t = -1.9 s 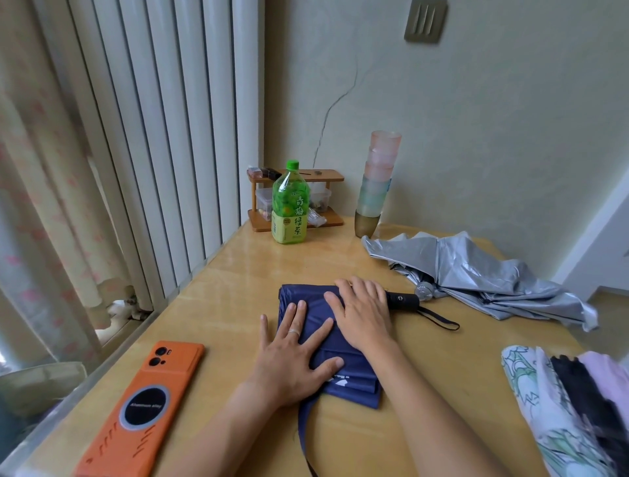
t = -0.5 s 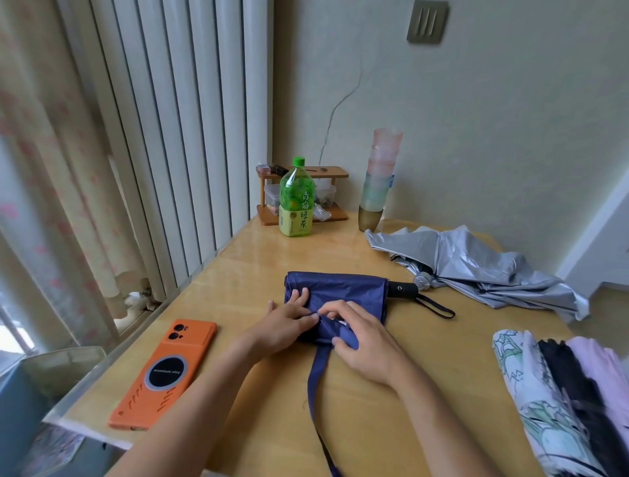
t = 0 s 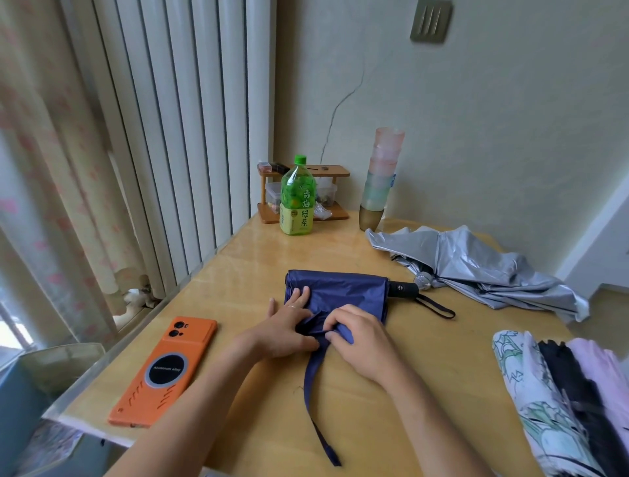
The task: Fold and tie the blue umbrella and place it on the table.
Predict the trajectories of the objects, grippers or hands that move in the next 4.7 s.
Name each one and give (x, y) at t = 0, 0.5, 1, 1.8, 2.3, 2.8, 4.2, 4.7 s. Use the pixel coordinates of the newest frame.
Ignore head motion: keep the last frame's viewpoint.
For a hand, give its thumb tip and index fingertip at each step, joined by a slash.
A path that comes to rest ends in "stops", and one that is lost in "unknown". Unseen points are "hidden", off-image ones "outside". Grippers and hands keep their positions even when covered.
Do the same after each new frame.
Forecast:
navy blue folding umbrella: (340, 296) (340, 296) (340, 294) (336, 298) (336, 312) (351, 300) (355, 285) (359, 286)
left hand: (319, 341)/(316, 326) (316, 333)/(314, 326) (317, 331)/(318, 322) (316, 333)/(317, 331) (324, 289)/(320, 263) (328, 305)/(323, 283) (321, 321)/(326, 297) (315, 313)/(314, 277)
right hand: (328, 333)/(328, 332) (323, 334)/(329, 332) (330, 309)/(334, 320) (346, 303)/(358, 289) (347, 307)/(361, 297) (363, 299)/(384, 284) (380, 279)/(375, 257) (390, 294)/(384, 279)

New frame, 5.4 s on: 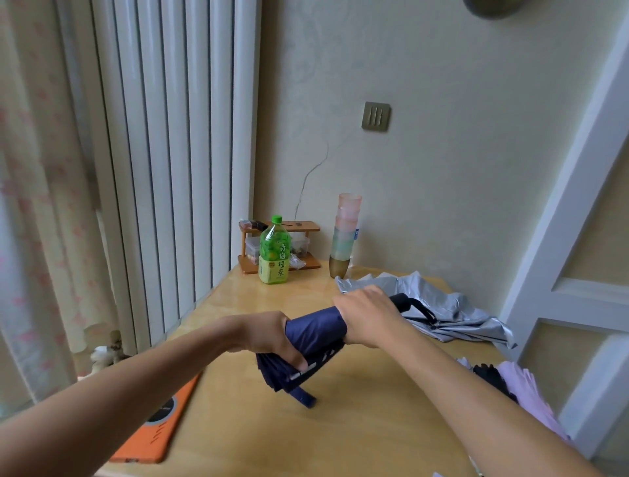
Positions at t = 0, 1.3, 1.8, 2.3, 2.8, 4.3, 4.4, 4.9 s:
navy blue folding umbrella: (326, 330) (335, 330) (320, 311) (314, 301) (317, 301) (324, 316) (324, 313) (299, 310)
left hand: (304, 371)/(301, 353) (303, 357)/(300, 348) (313, 301)/(322, 338) (320, 318)/(312, 334) (322, 330)/(314, 340) (318, 371)/(299, 347) (312, 360)/(298, 345) (299, 350)/(291, 347)
right hand: (343, 330)/(345, 310) (352, 348)/(354, 331) (359, 317)/(353, 279) (314, 312)/(324, 332) (317, 323)/(326, 339) (309, 333)/(309, 339) (306, 328)/(306, 338) (317, 334)/(320, 349)

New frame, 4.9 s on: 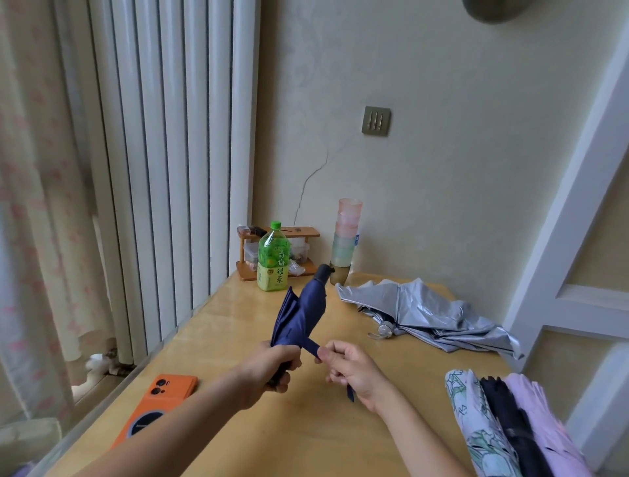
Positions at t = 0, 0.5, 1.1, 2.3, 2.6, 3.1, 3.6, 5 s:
navy blue folding umbrella: (298, 321) (328, 328) (317, 329) (314, 332) (317, 332) (318, 325) (323, 324) (347, 326)
right hand: (316, 347)/(320, 362) (320, 361)/(311, 355) (305, 340)/(314, 345) (314, 343)/(314, 348) (317, 335)/(311, 341) (318, 327)/(311, 336) (319, 335)/(327, 345) (355, 309)/(349, 311)

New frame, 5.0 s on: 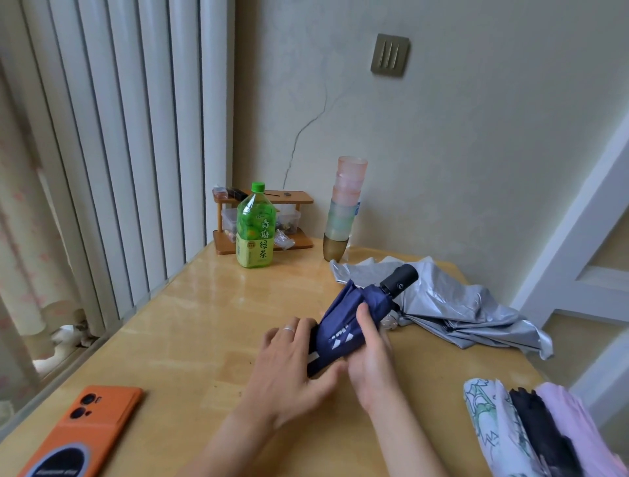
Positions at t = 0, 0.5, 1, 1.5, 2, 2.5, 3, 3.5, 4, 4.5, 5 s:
navy blue folding umbrella: (344, 324) (318, 354) (329, 394) (268, 332) (274, 357) (284, 352) (289, 358) (279, 354) (293, 325) (361, 340) (341, 364)
left hand: (343, 363)/(321, 337) (341, 361)/(336, 363) (366, 385)/(359, 383) (258, 290)/(273, 305) (265, 304)/(272, 320) (280, 297)/(285, 312) (286, 302)/(289, 321) (261, 296)/(282, 321) (270, 302)/(268, 311) (314, 375)/(332, 347) (348, 356)/(344, 396)
right hand: (356, 301)/(348, 301) (351, 299)/(313, 310) (344, 299)/(334, 322) (282, 365)/(284, 366) (285, 347)/(272, 375) (295, 335)/(275, 372) (295, 331)/(276, 367) (280, 351)/(281, 386) (350, 311)/(345, 324) (407, 307)/(377, 313) (365, 305)/(343, 325)

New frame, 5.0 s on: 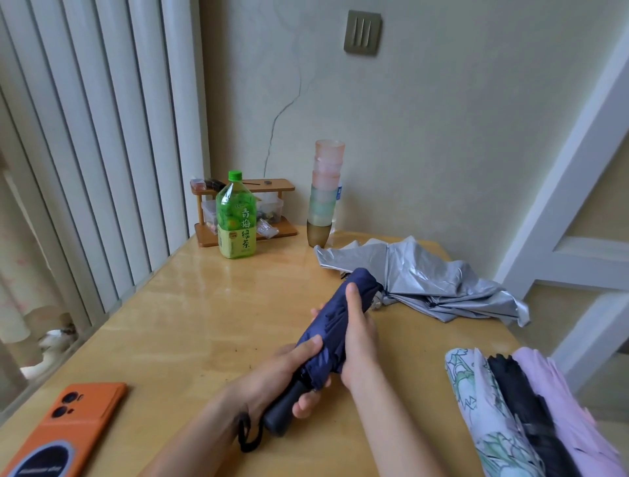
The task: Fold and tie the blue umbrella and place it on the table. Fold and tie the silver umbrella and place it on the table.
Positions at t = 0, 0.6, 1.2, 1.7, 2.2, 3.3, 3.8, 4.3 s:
navy blue folding umbrella: (324, 344) (309, 336) (250, 349) (288, 343) (333, 376) outside outside (441, 399)
left hand: (329, 335)/(327, 375) (259, 290)/(283, 327) (228, 291)/(223, 309) (279, 305)/(291, 319) (298, 340)/(310, 333) (356, 426)/(364, 391) (342, 403)/(333, 361) (301, 359)/(300, 334)
right hand: (345, 286)/(326, 307) (292, 318)/(288, 327) (243, 366)/(270, 355) (275, 349)/(290, 337) (305, 358)/(328, 356) (431, 437)/(426, 380) (428, 419)/(431, 378) (380, 296)/(385, 309)

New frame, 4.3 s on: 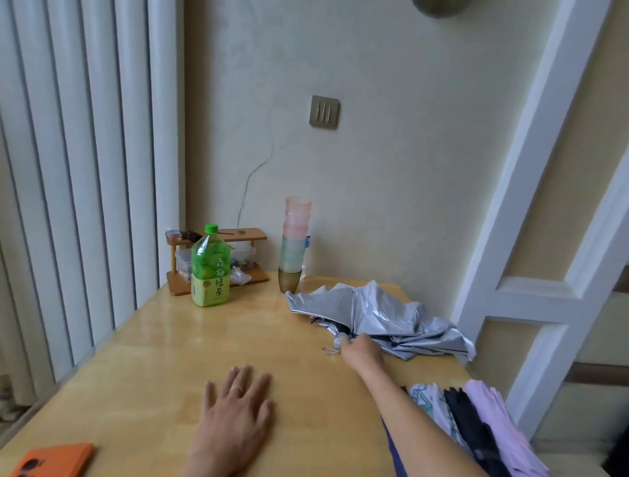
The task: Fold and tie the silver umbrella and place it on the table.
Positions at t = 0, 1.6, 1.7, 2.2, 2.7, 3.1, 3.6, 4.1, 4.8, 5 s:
silver folding umbrella: (379, 319) (227, 319) (219, 332) (232, 344) (238, 347) (239, 347) (241, 356) (253, 338) (261, 338) (257, 344)
left hand: (271, 404)/(271, 380) (152, 381)/(166, 364) (168, 336)/(190, 329) (225, 343)/(229, 340) (218, 355)/(211, 359) (196, 356)/(192, 364) (202, 372)/(177, 356) (231, 347)/(202, 361) (250, 364)/(238, 324) (255, 366)/(245, 328)
right hand: (344, 338)/(350, 350) (301, 333)/(289, 352) (299, 342)/(287, 363) (292, 355)/(287, 341) (276, 348)/(290, 371) (285, 346)/(295, 360) (252, 387)/(288, 361) (263, 388)/(277, 370) (282, 390)/(287, 379) (284, 381)/(286, 374)

